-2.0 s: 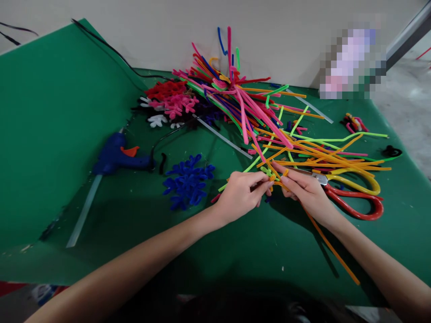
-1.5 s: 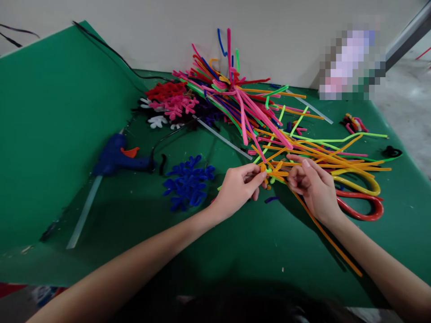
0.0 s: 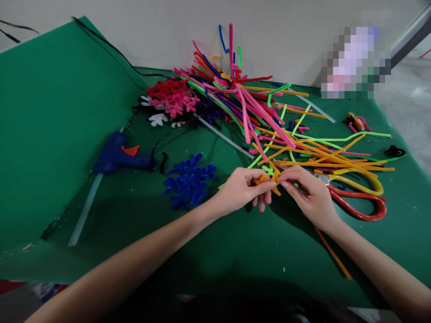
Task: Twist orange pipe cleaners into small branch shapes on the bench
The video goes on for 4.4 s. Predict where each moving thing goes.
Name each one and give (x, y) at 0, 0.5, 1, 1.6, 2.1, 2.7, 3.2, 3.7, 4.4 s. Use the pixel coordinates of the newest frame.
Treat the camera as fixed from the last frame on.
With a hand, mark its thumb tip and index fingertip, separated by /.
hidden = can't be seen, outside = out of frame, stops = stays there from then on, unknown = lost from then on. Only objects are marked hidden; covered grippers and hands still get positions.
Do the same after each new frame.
right hand: (286, 183)/(279, 183) (279, 188)/(274, 188) (274, 191)/(276, 192) (280, 192)/(276, 200) (278, 192)/(275, 204) (278, 188)/(280, 204) (282, 188)/(274, 180) (282, 191)/(275, 186) (280, 190)/(273, 185)

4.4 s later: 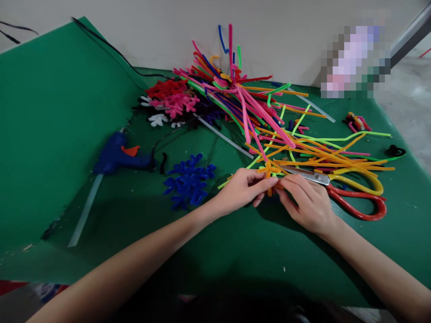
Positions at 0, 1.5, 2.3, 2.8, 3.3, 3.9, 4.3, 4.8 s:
orange pipe cleaner branch: (271, 176) (270, 173) (268, 172) (268, 171) (268, 171) (268, 172) (265, 188) (273, 172)
left hand: (278, 180)/(268, 195) (278, 181)/(268, 199) (272, 173)/(265, 190) (272, 173)/(264, 190) (272, 173)/(264, 191) (274, 176)/(264, 192) (270, 194)/(258, 202) (266, 169)/(257, 184)
right hand: (280, 190)/(273, 185) (278, 186)/(278, 201) (282, 179)/(283, 189) (287, 178)/(282, 186) (277, 185)/(275, 186) (280, 185)/(276, 185) (285, 187)/(277, 177) (287, 185)/(283, 187)

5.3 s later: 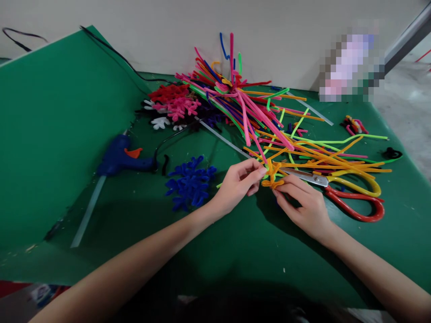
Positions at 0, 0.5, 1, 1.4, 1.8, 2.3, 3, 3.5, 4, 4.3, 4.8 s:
orange pipe cleaner branch: (271, 175) (270, 176) (269, 178) (271, 176) (269, 179) (270, 179) (264, 187) (265, 186) (266, 185) (269, 185) (247, 195)
left hand: (267, 170)/(262, 178) (259, 163)/(258, 180) (261, 163)/(259, 176) (265, 168)/(260, 175) (263, 168)/(249, 182) (264, 167)/(249, 182) (265, 170)/(253, 184) (268, 169)/(256, 185) (265, 168)/(252, 186) (265, 169)/(247, 187) (289, 259)/(268, 248)
right hand: (279, 193)/(273, 196) (278, 192)/(273, 196) (279, 193)/(276, 194) (281, 191)/(278, 194) (281, 194)/(279, 197) (281, 194)/(278, 198) (275, 203)/(270, 206) (277, 203)/(271, 206) (277, 201)/(273, 204) (281, 196)/(277, 200) (269, 202)/(264, 197)

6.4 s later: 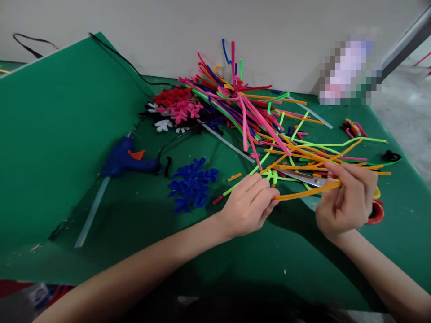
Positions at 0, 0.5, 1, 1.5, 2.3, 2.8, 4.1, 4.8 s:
long orange pipe cleaner: (310, 192) (317, 173) (323, 162) (312, 160) (316, 162) (318, 161) (305, 181) (297, 189)
left hand: (276, 199)/(277, 200) (264, 186)/(269, 194) (273, 186)/(271, 196) (274, 182)/(273, 194) (275, 185)/(271, 194) (281, 192)/(268, 199) (278, 192)/(262, 202) (278, 196)/(264, 202)
right hand: (329, 184)/(329, 162) (331, 170)/(345, 143) (324, 181)/(297, 186) (298, 180)/(283, 193) (294, 182)/(281, 176) (299, 182)/(284, 179) (299, 180)/(292, 172) (297, 175)/(275, 180)

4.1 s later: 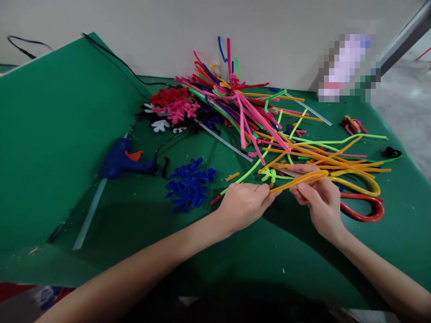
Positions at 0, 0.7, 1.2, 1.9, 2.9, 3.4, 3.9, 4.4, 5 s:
long orange pipe cleaner: (303, 179) (295, 188) (295, 189) (296, 190) (296, 191) (297, 189) (290, 184) stops
left hand: (275, 191)/(260, 201) (276, 195)/(262, 201) (276, 196)/(262, 201) (273, 195)/(262, 202) (274, 195)/(263, 203) (269, 190)/(260, 199) (267, 187)/(258, 198) (273, 187)/(261, 196) (270, 186)/(264, 191)
right hand: (297, 179)/(290, 171) (295, 174)/(273, 179) (311, 168)/(276, 177) (312, 171)/(285, 178) (314, 167)/(291, 181) (323, 174)/(298, 176) (313, 173)/(300, 177) (307, 176)/(301, 179) (310, 177)/(302, 178)

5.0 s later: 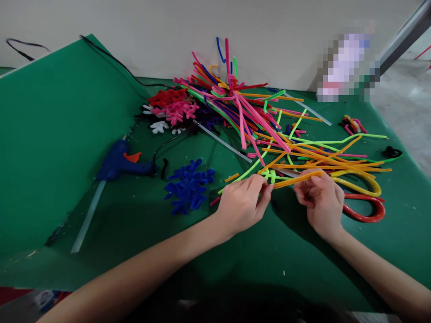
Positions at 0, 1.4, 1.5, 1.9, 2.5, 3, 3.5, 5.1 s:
long orange pipe cleaner: (291, 181) (283, 175) (283, 175) (278, 192) (271, 190) (264, 192) (265, 195) (214, 232)
left hand: (270, 187)/(264, 192) (265, 184)/(270, 179) (265, 184)/(271, 176) (272, 194)/(278, 192) (273, 200)/(278, 195) (272, 204)/(279, 196) (274, 208)/(280, 203) (303, 222)/(303, 236)
right hand: (310, 177)/(303, 178) (303, 174)/(302, 174) (298, 178)/(297, 177) (287, 197)/(287, 199) (289, 201)/(286, 201) (291, 203)/(284, 210) (293, 208)/(284, 202) (310, 208)/(305, 215)

